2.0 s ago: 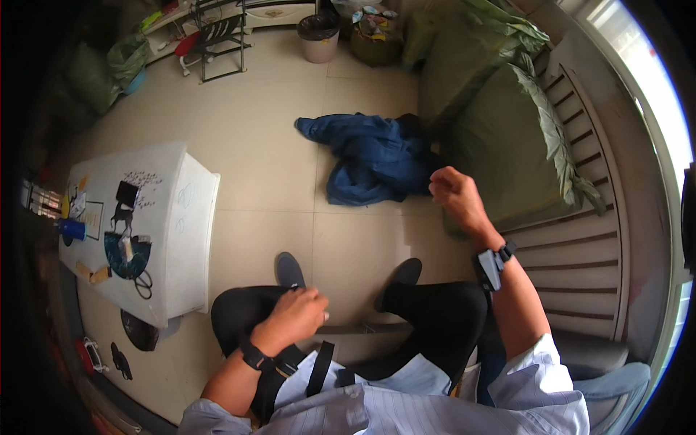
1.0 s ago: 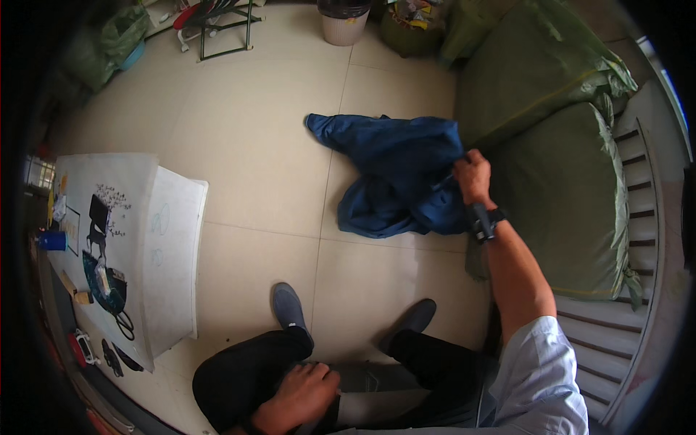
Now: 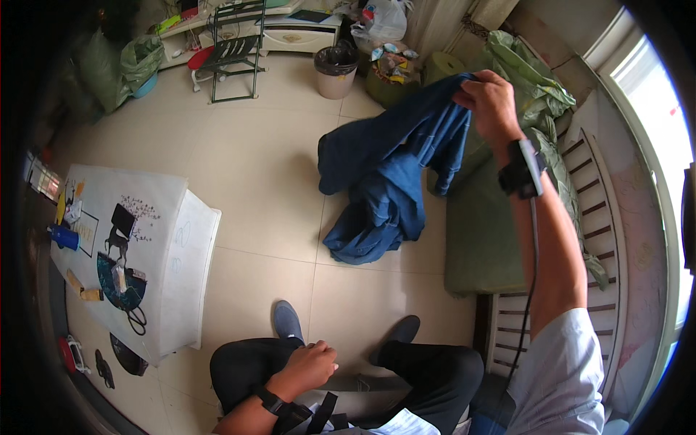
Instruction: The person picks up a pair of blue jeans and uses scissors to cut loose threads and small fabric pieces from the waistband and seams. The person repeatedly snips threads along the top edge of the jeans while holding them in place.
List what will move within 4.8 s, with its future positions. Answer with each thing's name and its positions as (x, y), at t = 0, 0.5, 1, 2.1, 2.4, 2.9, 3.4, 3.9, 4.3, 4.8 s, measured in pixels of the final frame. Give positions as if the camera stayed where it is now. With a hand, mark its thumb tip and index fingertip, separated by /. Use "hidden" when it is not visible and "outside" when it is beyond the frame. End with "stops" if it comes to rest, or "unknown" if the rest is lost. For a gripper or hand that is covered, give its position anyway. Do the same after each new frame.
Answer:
blue jeans with grey pocket lining: (391, 136) (389, 130) (366, 131) (277, 338) (283, 336) (296, 321) (299, 313) (277, 369) outside outside
dark blue jeans: (370, 231) (370, 231) (370, 231) (370, 231) (366, 248) (362, 232) (381, 160) (357, 236) stops
left hand: (334, 368)/(328, 361) (334, 366)/(328, 359) (324, 331)/(300, 289) (205, 365)/(217, 329) (240, 360)/(244, 336) (257, 356)/(254, 333) (264, 360)/(256, 337) (251, 418)/(243, 374) outside outside
right hand: (465, 79)/(466, 76) (449, 61)/(449, 59) (478, 93)/(477, 68) (356, 324)/(373, 330) (358, 326)/(361, 316) (404, 219)/(401, 223) (429, 116)/(427, 103) (336, 368)/(326, 334) (445, 374)/(421, 368) outside

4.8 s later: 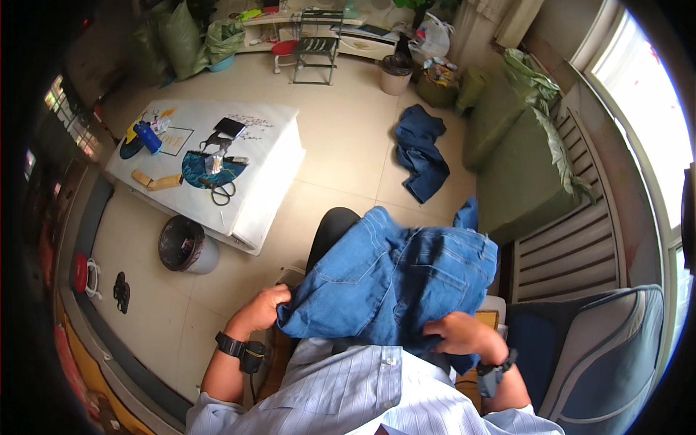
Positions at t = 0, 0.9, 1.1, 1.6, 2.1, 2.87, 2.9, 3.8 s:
blue jeans with grey pocket lining: (391, 285) (408, 283) (418, 280) (394, 279) (337, 289) (359, 286) (364, 284) (381, 281)
left hand: (287, 309)/(286, 306) (345, 267)/(344, 244) (384, 264)/(381, 248) (366, 283)/(375, 253) (247, 244)/(245, 191) (239, 290)/(232, 228) (238, 293)/(232, 233) (330, 255)/(332, 252)
right hand: (437, 350)/(426, 335) (491, 274)/(499, 263) (494, 275)/(505, 261) (415, 341)/(399, 325) (386, 292)/(380, 274) (466, 185)/(474, 187) (493, 180)/(501, 181) (413, 243)/(421, 233)

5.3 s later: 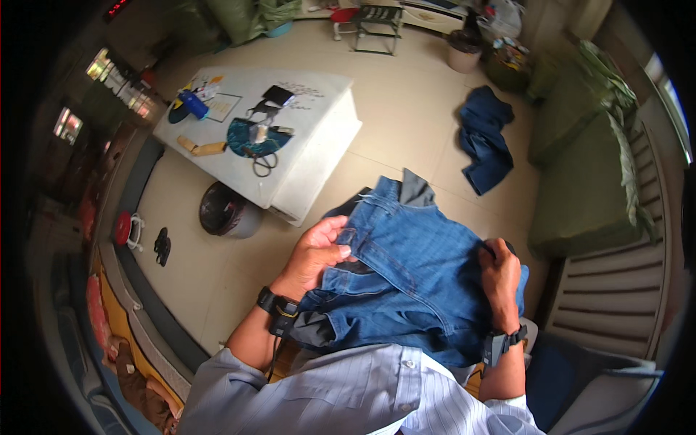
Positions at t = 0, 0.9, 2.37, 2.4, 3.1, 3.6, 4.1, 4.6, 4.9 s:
black-handled metal scissors: (263, 162) (263, 162) (266, 179) (268, 178) (449, 214) (446, 269) (430, 284) stops
left hand: (349, 247)/(351, 219) (270, 189)/(265, 187) (256, 176)/(254, 175) (257, 175)/(256, 174) (423, 236)/(423, 220) (441, 289)/(441, 281) (391, 245)/(392, 240) (351, 252)/(350, 249) (369, 241)/(366, 242)
right hand: (484, 252)/(488, 251) (498, 262)/(500, 256) (512, 264)/(512, 260) (512, 264)/(512, 259) (439, 231)/(453, 205) (436, 289)/(448, 262) (440, 314)/(441, 288) stops

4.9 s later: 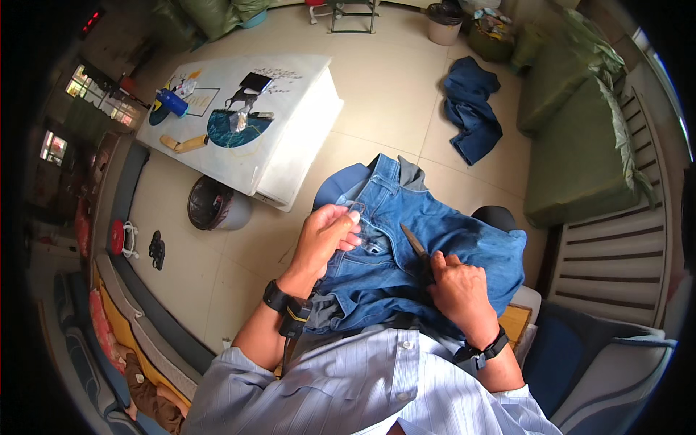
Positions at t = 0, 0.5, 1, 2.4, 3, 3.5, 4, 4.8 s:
blue jeans with grey pocket lining: (400, 248) (405, 250) (403, 250) (414, 243) stops
black-handled metal scissors: (422, 254) (442, 267) (450, 286) (402, 251) stops
left hand: (355, 216)/(354, 217) (356, 222)/(358, 215) (355, 235)/(355, 222) (367, 235)/(372, 227) stops
right hand: (435, 285)/(440, 264) (450, 303)/(452, 269) (450, 322)/(448, 287) (418, 280)/(422, 254) (417, 280)/(421, 252) (416, 280)/(420, 253) (415, 277)/(416, 252) (413, 273)/(415, 252)

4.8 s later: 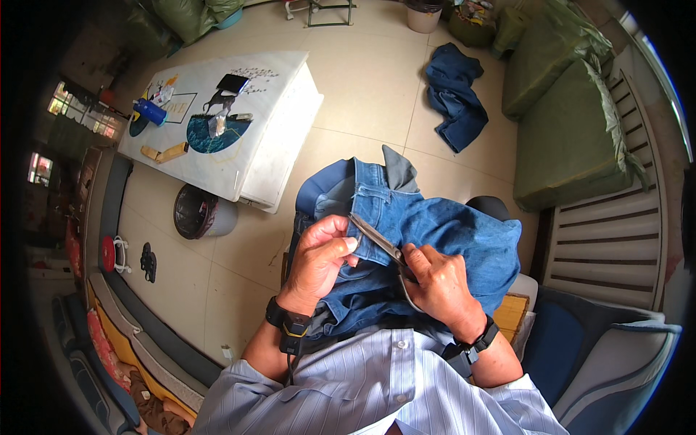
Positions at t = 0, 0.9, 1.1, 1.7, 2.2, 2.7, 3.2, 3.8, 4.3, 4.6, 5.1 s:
blue jeans with grey pocket lining: (405, 239) (394, 248) (396, 248) (405, 242) (402, 245) (397, 249) (405, 251) (405, 251) (409, 247) (414, 253) (426, 257)
black-handled metal scissors: (390, 250) (430, 233) (419, 242) (400, 242) (399, 242) (450, 226) (454, 229) (480, 230) (510, 235) (515, 243) (525, 243)
left hand: (351, 238)/(355, 229) (347, 229)/(347, 215) (352, 220)/(354, 209) (355, 234)/(357, 204) (353, 235)/(356, 203) (335, 230)/(335, 198) (372, 222)/(380, 219) (259, 184)/(259, 176) (374, 270)/(365, 268) (391, 270)/(389, 268) (380, 234)/(388, 228)
right hand: (406, 272)/(407, 250) (429, 259)/(431, 233) (420, 268)/(421, 238) (413, 265)/(417, 240) (416, 266)/(419, 241) (433, 258)/(440, 234) (436, 259)/(443, 231) (459, 250)/(462, 226) (492, 256)/(491, 229) (497, 263)/(497, 236) (509, 261)/(507, 236)

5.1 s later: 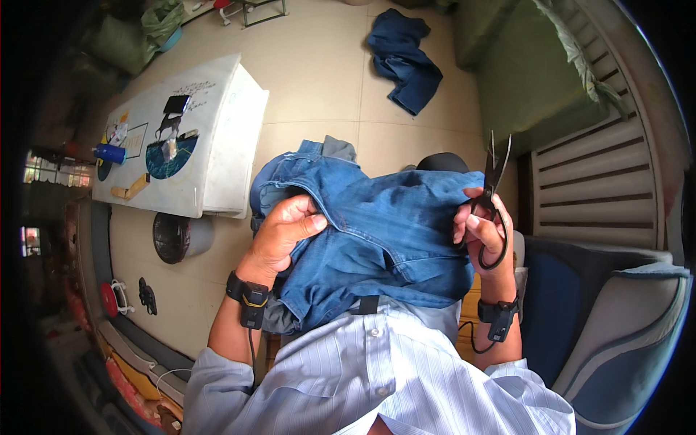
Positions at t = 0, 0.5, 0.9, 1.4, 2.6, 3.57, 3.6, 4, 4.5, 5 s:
blue jeans with grey pocket lining: (368, 234) (360, 231) (357, 232) (356, 231) (353, 228) (349, 235) (347, 235) (328, 239) (311, 240) (314, 257)
black-handled metal scissors: (489, 196) (487, 196) (487, 195) (480, 199) (410, 252) (429, 241) (431, 240) (420, 228) (402, 222) (296, 203)
left hand: (323, 219)/(333, 209) (336, 237)/(340, 194) (339, 245)/(343, 194) (342, 245)/(346, 194) (342, 243)/(348, 198) (319, 253)/(338, 221) (313, 254)/(333, 226) (265, 260)/(276, 230) (258, 251)/(261, 230) (266, 250)/(273, 229)
right hand: (473, 219)/(468, 192) (474, 218)/(467, 191) (474, 216)/(467, 191) (460, 224)/(460, 195) (438, 269)/(426, 241) (441, 265)/(436, 237) (440, 265)/(436, 236) (426, 254)/(421, 224) (409, 250)/(402, 220) (304, 237)/(290, 199)

